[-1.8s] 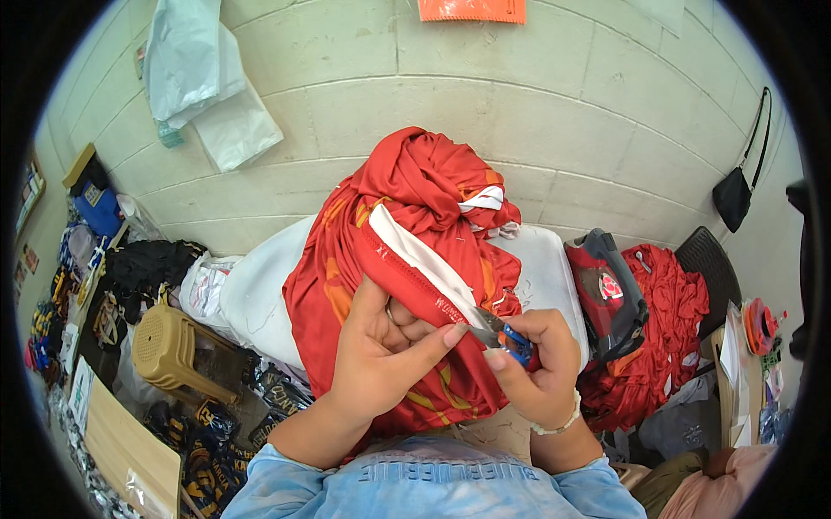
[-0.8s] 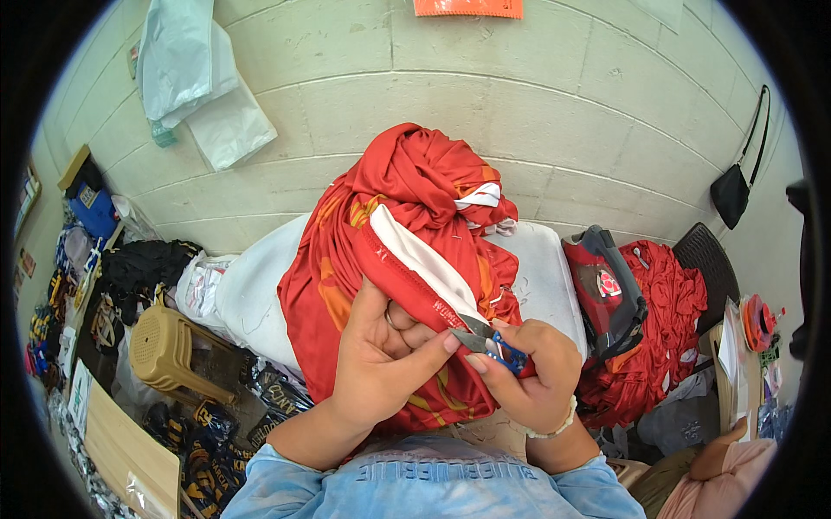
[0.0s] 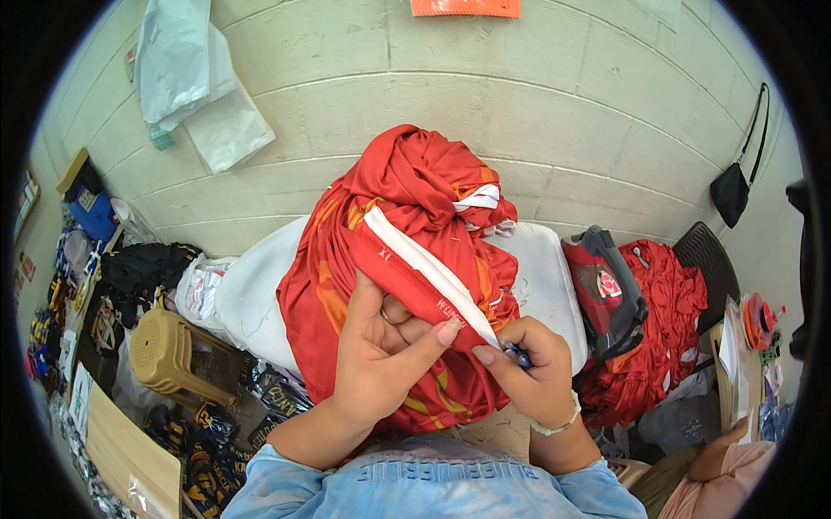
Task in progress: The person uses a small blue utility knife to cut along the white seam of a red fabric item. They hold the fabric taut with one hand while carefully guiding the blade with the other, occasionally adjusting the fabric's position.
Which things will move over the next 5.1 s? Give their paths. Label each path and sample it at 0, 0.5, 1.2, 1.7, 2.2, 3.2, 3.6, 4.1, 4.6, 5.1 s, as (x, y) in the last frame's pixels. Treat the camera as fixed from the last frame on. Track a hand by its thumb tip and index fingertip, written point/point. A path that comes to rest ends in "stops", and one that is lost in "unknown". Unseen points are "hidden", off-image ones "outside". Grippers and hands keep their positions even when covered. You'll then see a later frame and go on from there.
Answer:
small blue thread snips: (515, 354) (497, 344) (494, 344) (495, 345) (499, 339) (498, 358) (500, 343) (504, 343) (510, 351) (501, 351)
left hand: (448, 330)/(402, 245) (442, 326)/(397, 243) (439, 332)/(393, 248) (442, 335)/(394, 249) (447, 338)/(401, 252) (445, 346)/(409, 261) (450, 336)/(420, 256) (455, 338)/(421, 257) (442, 318)/(417, 244) (449, 333)/(427, 254)
right hand: (478, 369)/(494, 347) (475, 364)/(503, 334) (471, 364)/(501, 336) (473, 362)/(503, 337) (476, 358)/(505, 335) (474, 375)/(505, 348) (475, 353)/(503, 335) (481, 359)/(504, 344) (491, 366)/(513, 342) (476, 367)/(505, 336)

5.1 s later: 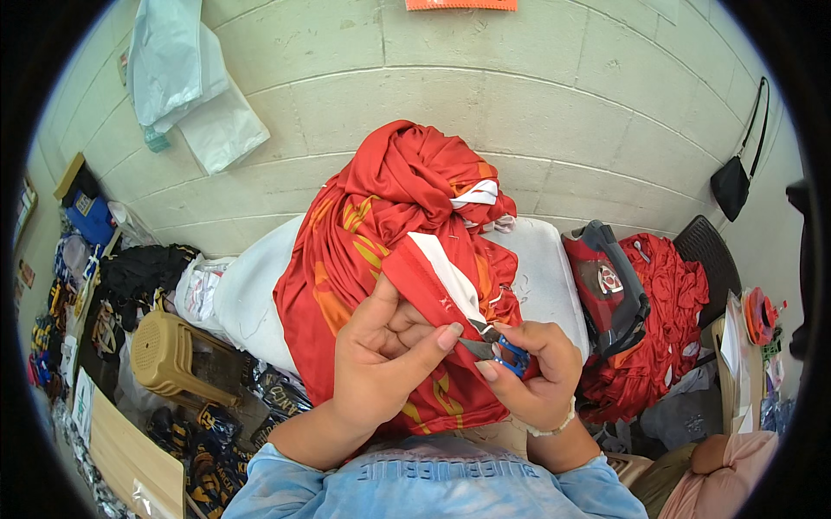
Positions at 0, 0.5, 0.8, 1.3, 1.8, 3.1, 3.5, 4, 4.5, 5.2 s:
left hand: (447, 334)/(423, 253) (450, 338)/(426, 258) (450, 337)/(425, 260) (443, 317)/(407, 239) (452, 332)/(422, 249) (427, 329)/(407, 259) (447, 328)/(432, 253) (439, 336)/(423, 265) (450, 339)/(437, 265) (453, 348)/(434, 269)
right hand: (475, 368)/(504, 336) (475, 362)/(502, 338) (477, 356)/(508, 341) (490, 356)/(507, 338) (478, 359)/(506, 326) (476, 365)/(489, 344) (482, 370)/(508, 339) (465, 362)/(498, 333) (469, 366)/(504, 339) (473, 365)/(506, 345)

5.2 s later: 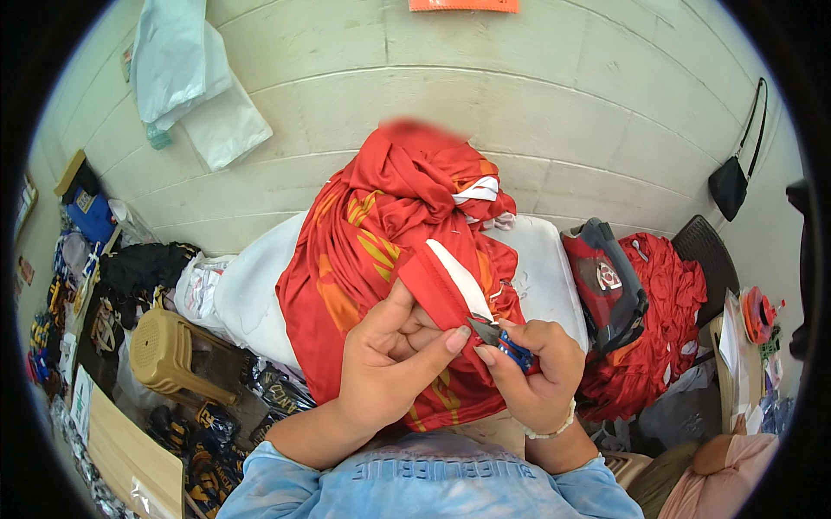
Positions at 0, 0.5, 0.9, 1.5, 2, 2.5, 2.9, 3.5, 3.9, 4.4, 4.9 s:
red jersey with white inside: (421, 315) (407, 312) (414, 309) (405, 307) (409, 311) (416, 309) stops
small blue thread snips: (505, 344) (514, 348) (512, 348) (501, 346) (498, 344) (500, 345) (507, 345) (506, 343) (512, 360) (502, 350) (504, 347)
left hand: (457, 337)/(438, 261) (452, 335)/(411, 249) (439, 320)/(414, 246) (437, 324)/(417, 253) (449, 338)/(426, 262) (450, 343)/(433, 269) (458, 349)/(444, 276) (458, 348)/(444, 275) (448, 330)/(420, 258) (439, 326)/(425, 261) (455, 342)/(451, 275)
right hand: (476, 356)/(508, 336) (486, 355)/(506, 348) (487, 364)/(505, 345) (478, 366)/(508, 338) (470, 362)/(506, 333) (472, 361)/(505, 338) (479, 360)/(513, 338) (479, 357)/(512, 341) (488, 365)/(499, 354) (479, 369)/(510, 339) (477, 365)/(512, 337)

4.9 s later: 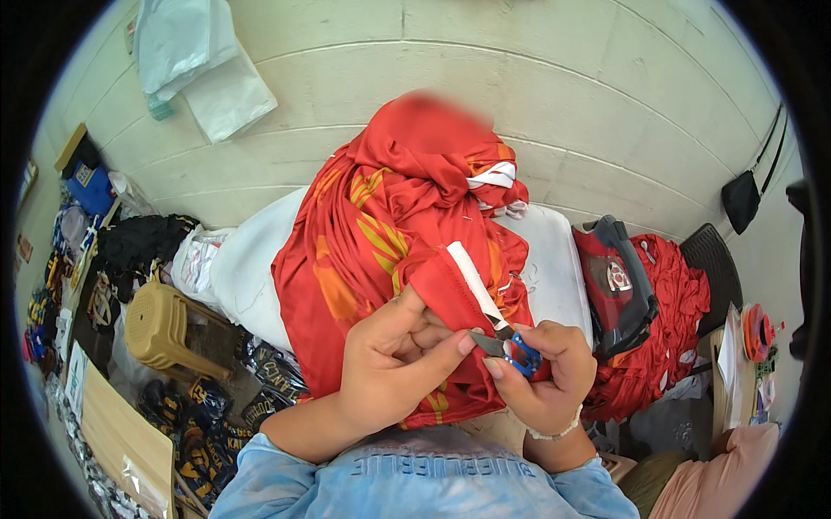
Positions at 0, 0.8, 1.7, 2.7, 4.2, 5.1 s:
red jersey with white inside: (421, 308) (421, 287) (396, 278) (387, 278) (385, 281) (386, 273)
small blue thread snips: (513, 349) (546, 341) (525, 272) (523, 363) (468, 361) (462, 347)
left hand: (463, 343)/(463, 269) (475, 308)/(441, 208) (347, 212)/(328, 183) (443, 345)/(454, 324) (393, 336)/(397, 309) (396, 340)/(400, 312)
right hand: (483, 366)/(523, 340) (503, 341)/(525, 332) (491, 283)/(507, 282) (497, 365)/(507, 358) (447, 377)/(470, 342) (441, 364)/(462, 335)

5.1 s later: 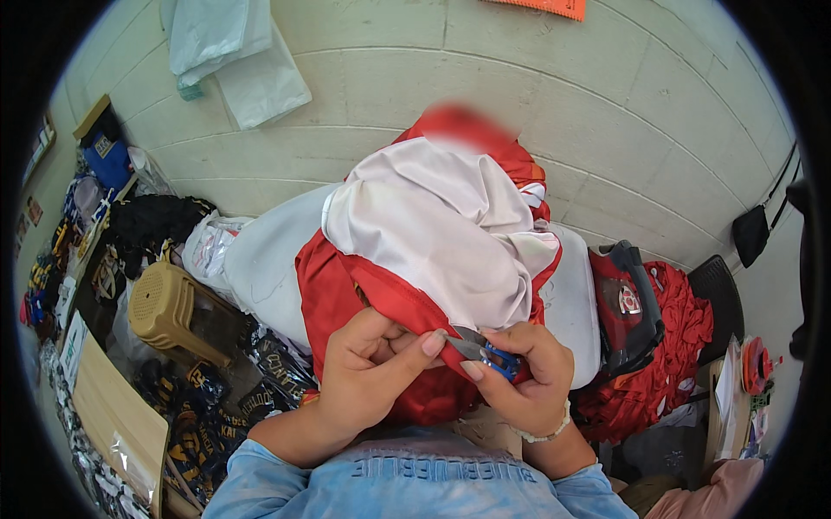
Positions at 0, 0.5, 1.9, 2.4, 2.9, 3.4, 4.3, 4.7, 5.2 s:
left hand: (430, 342)/(435, 315) (436, 349)/(438, 321) (425, 330)/(427, 290) (432, 346)/(434, 303) (422, 328)/(417, 281) (418, 325)/(413, 272) (435, 352)/(432, 288) (435, 349)/(433, 291) (441, 347)/(439, 295)

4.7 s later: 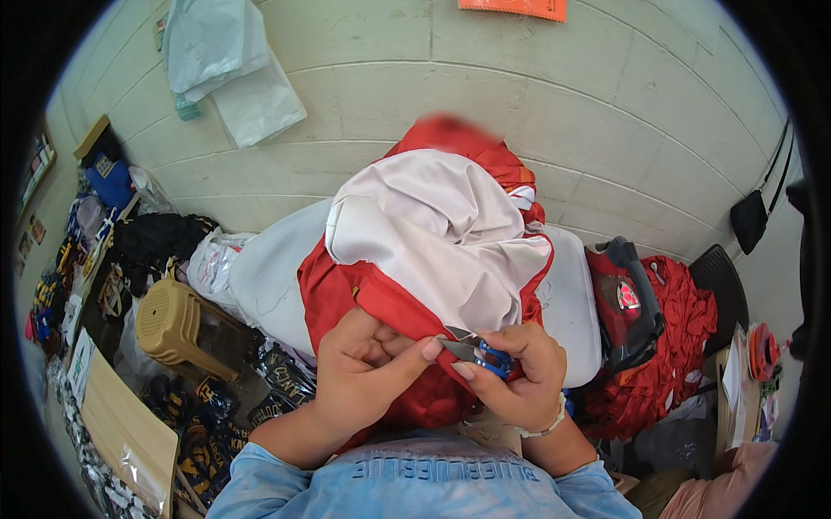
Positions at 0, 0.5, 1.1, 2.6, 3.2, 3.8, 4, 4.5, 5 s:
left hand: (429, 349)/(425, 294) (436, 348)/(432, 298) (409, 321)/(397, 272) (417, 340)/(413, 291) (419, 347)/(415, 299) (402, 325)/(395, 280) unknown
right hand: (460, 371)/(487, 340) (466, 366)/(488, 346) (476, 376)/(494, 353) (454, 376)/(480, 343) (453, 370)/(478, 341) (463, 375)/(484, 348) (455, 381)/(481, 347) (444, 376)/(474, 342) (444, 372)/(473, 343)

